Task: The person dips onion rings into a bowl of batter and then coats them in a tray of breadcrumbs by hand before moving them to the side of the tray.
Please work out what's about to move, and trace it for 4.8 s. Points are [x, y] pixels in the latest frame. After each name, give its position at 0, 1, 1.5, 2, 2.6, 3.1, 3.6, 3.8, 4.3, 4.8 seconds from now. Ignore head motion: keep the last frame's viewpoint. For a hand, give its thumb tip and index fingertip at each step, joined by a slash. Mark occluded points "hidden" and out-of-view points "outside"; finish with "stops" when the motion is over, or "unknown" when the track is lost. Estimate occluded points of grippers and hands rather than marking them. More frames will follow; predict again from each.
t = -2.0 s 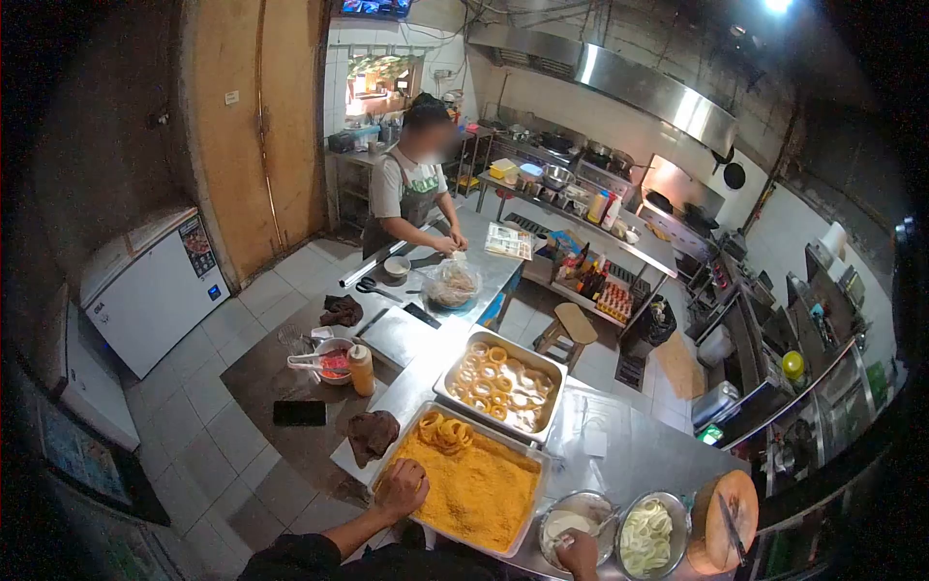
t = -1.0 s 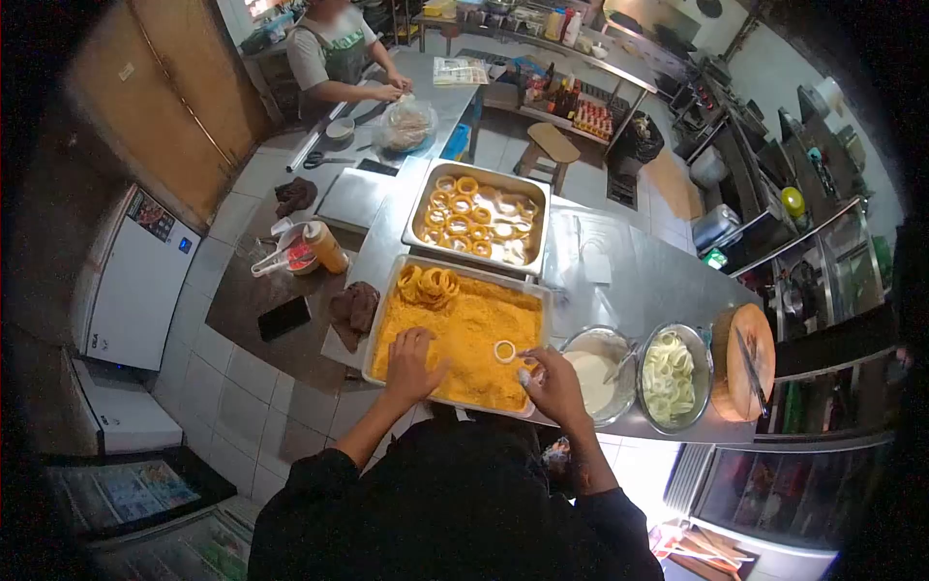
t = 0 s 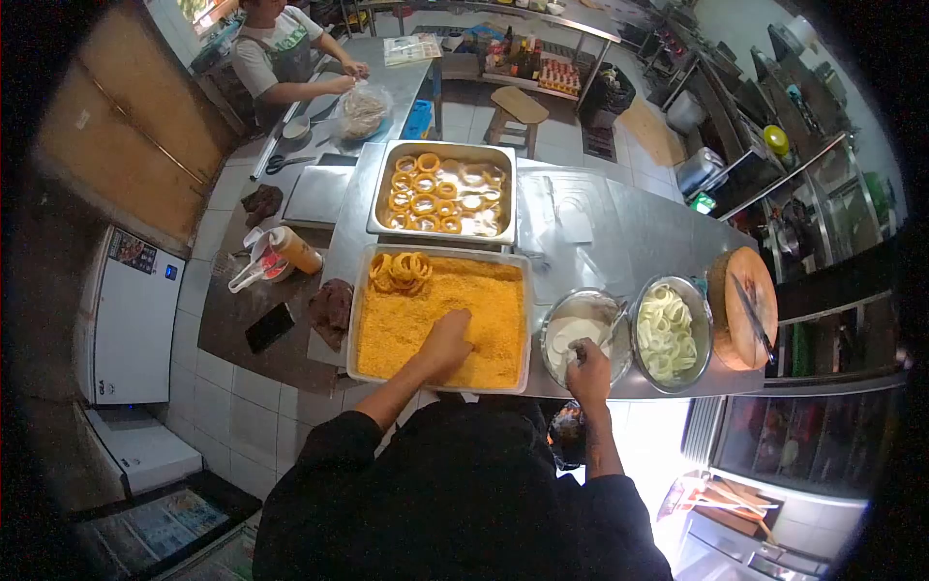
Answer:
small onion ring: hidden hidden hidden hidden hidden [466, 335] [469, 336] [471, 336] [452, 314] [434, 292]
left hand: [472, 341]/[467, 314] [500, 330]/[498, 307] [485, 341]/[481, 312] [462, 339]/[456, 313] [476, 341]/[462, 306] [452, 335]/[451, 316] [480, 356]/[472, 328] [459, 356]/[450, 313] [477, 356]/[471, 336] [455, 293]/[444, 290]

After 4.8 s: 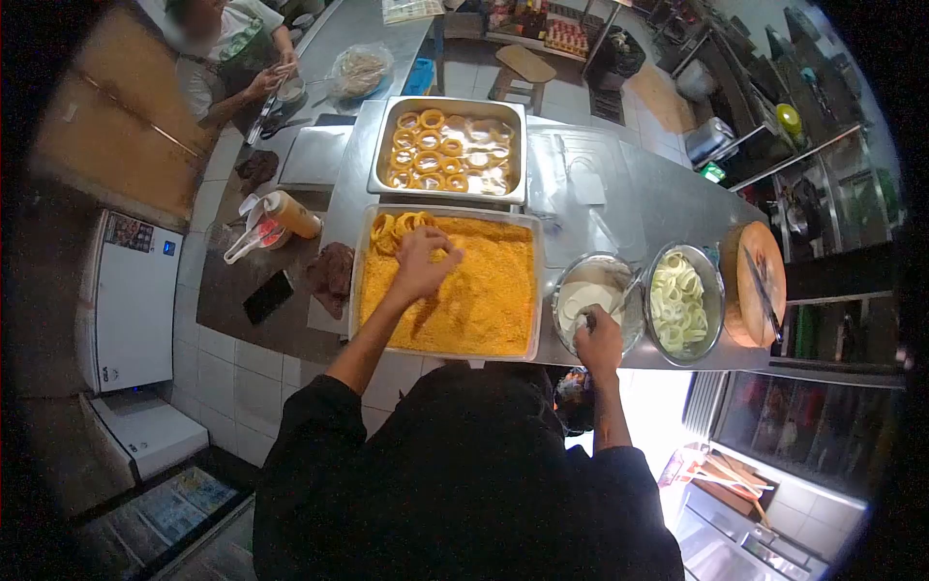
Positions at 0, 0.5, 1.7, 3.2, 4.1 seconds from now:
small onion ring: [440, 254] [437, 229] stops
left hand: [462, 255]/[450, 252] [453, 253]/[447, 233] [424, 302]/[419, 291] [482, 334]/[448, 283] [474, 310]/[469, 272]
right hand: [585, 321]/[584, 309] [578, 328]/[578, 310] [579, 328]/[584, 310] [589, 315]/[597, 295] [584, 316]/[593, 298]

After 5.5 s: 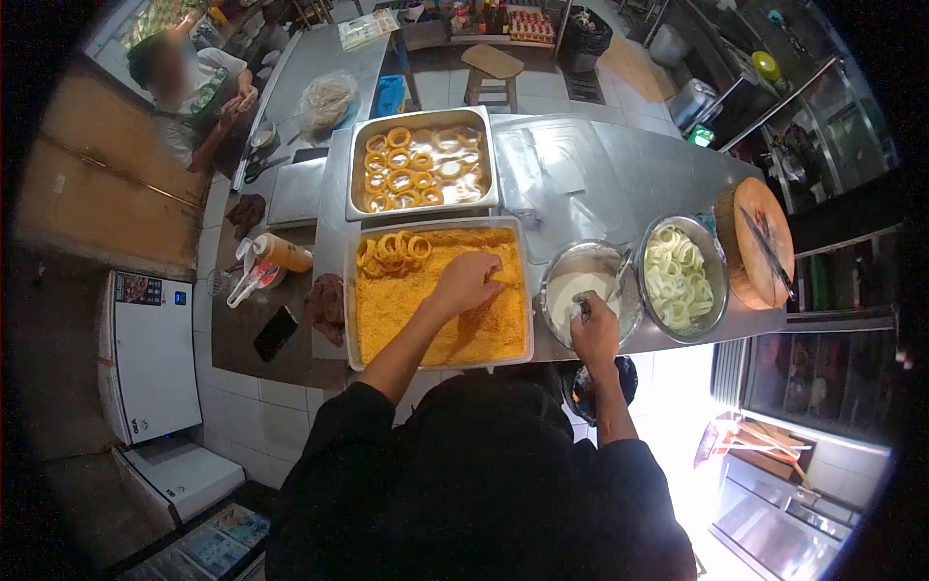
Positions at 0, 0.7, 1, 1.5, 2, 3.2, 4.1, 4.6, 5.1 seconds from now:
small onion ring: [469, 301] [469, 301] [469, 301] [469, 301] [469, 301] hidden [467, 326] [460, 299] [421, 247]
left hand: [498, 284]/[493, 266] [489, 301]/[481, 277] [510, 275]/[511, 255] [513, 269]/[508, 261] [472, 260]/[472, 254] [706, 366]/[708, 343] [472, 327]/[462, 308] [461, 314]/[456, 297] [434, 260]/[429, 253]
right hand: [575, 307]/[579, 295] [575, 308]/[577, 295] [577, 308]/[578, 294] [577, 308]/[578, 296] [574, 306]/[578, 295] [568, 325]/[576, 300] [568, 312]/[569, 296] stops

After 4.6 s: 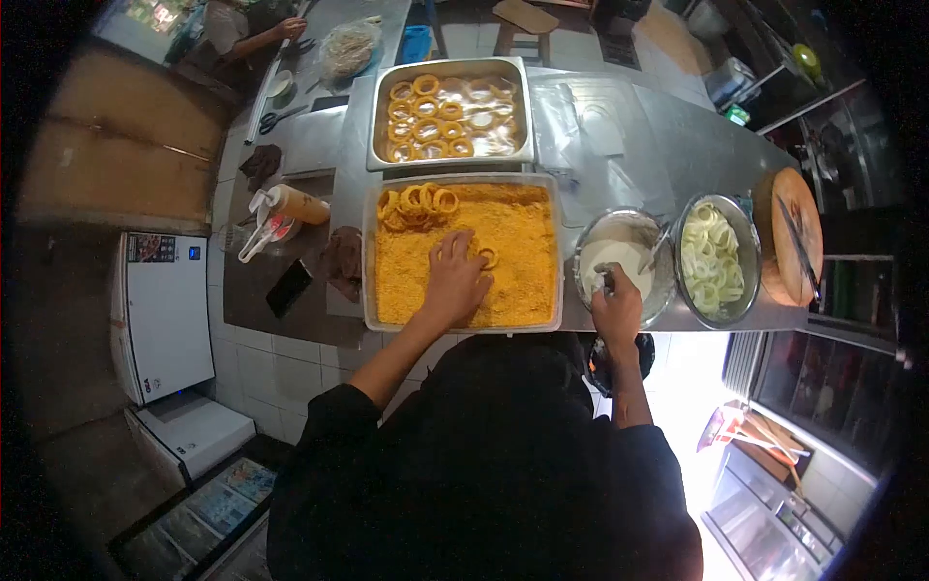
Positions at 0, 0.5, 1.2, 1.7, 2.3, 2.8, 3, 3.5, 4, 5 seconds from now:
small onion ring: [486, 259] [448, 201] [456, 197] stops
left hand: [488, 274]/[483, 256] [462, 215]/[456, 208] [456, 258]/[447, 243] [436, 273]/[429, 264] [424, 266]/[417, 267] [427, 266]/[422, 271] [427, 265]/[423, 270] [427, 265]/[422, 271] stops
right hand: [601, 283]/[602, 263] [604, 283]/[604, 262] [611, 282]/[616, 254] [642, 276]/[652, 255] [637, 266]/[643, 245] [631, 274]/[635, 260] [627, 284]/[630, 273] [638, 277]/[639, 252] [644, 292]/[643, 273] [635, 278]/[636, 265]

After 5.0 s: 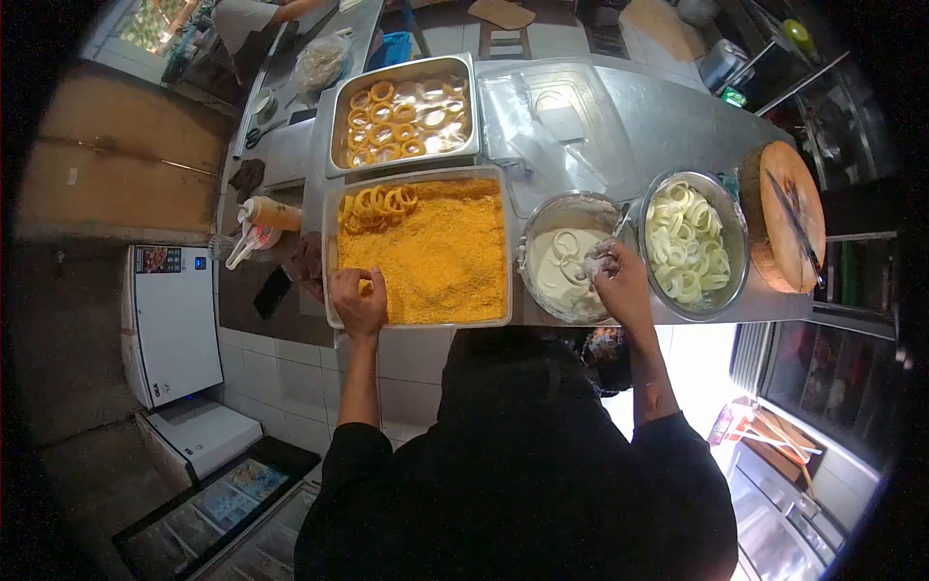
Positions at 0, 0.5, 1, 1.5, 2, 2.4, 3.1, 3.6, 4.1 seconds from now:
wide onion ring: hidden hidden [573, 278] [477, 245] [452, 276] [452, 276] hidden hidden hidden
left hand: [374, 265]/[368, 273] [373, 266]/[368, 274] [375, 264]/[368, 272] [376, 266]/[369, 270] [427, 284]/[397, 244] [435, 295]/[420, 258] [440, 286]/[425, 262] [487, 257]/[476, 227] [445, 304]/[424, 262]
right hand: [591, 267]/[593, 253] [572, 288]/[570, 265] [576, 283]/[571, 267] [494, 258]/[489, 232] [579, 269]/[579, 245] [579, 280]/[581, 256] stops

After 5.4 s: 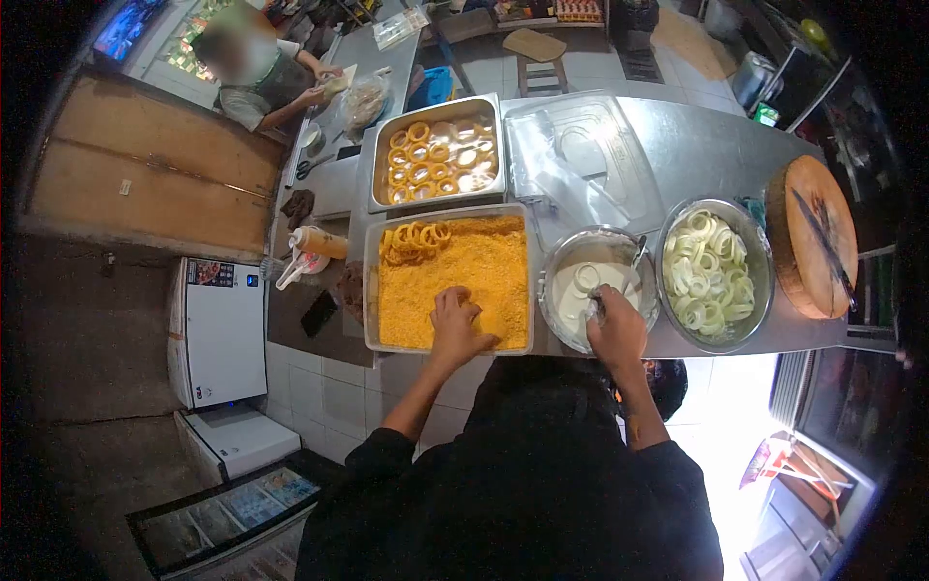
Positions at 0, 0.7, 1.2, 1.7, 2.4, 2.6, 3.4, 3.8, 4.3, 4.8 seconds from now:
wide onion ring: hidden [471, 297] [467, 306] [482, 304] [442, 254] [451, 251] stops
thick onion ring: [586, 277] [586, 277] [586, 277] [586, 277] [586, 277] [587, 278] [545, 283] [521, 286] [489, 300] [489, 300]
left hand: [493, 332]/[475, 310] [469, 314]/[456, 291] [473, 308]/[456, 289] [474, 319]/[461, 300] [449, 265]/[436, 245] [471, 288]/[458, 271] [456, 305]/[448, 298] [454, 301]/[447, 295] [488, 326]/[461, 288] [482, 312]/[463, 282]
right hand: [594, 313]/[598, 292] [594, 313]/[598, 290] [594, 311]/[598, 291] [594, 311]/[599, 291] [595, 314]/[599, 290] [592, 307]/[598, 281] [594, 322]/[595, 307] [533, 311]/[528, 288] [576, 317]/[570, 296] [592, 313]/[590, 292]

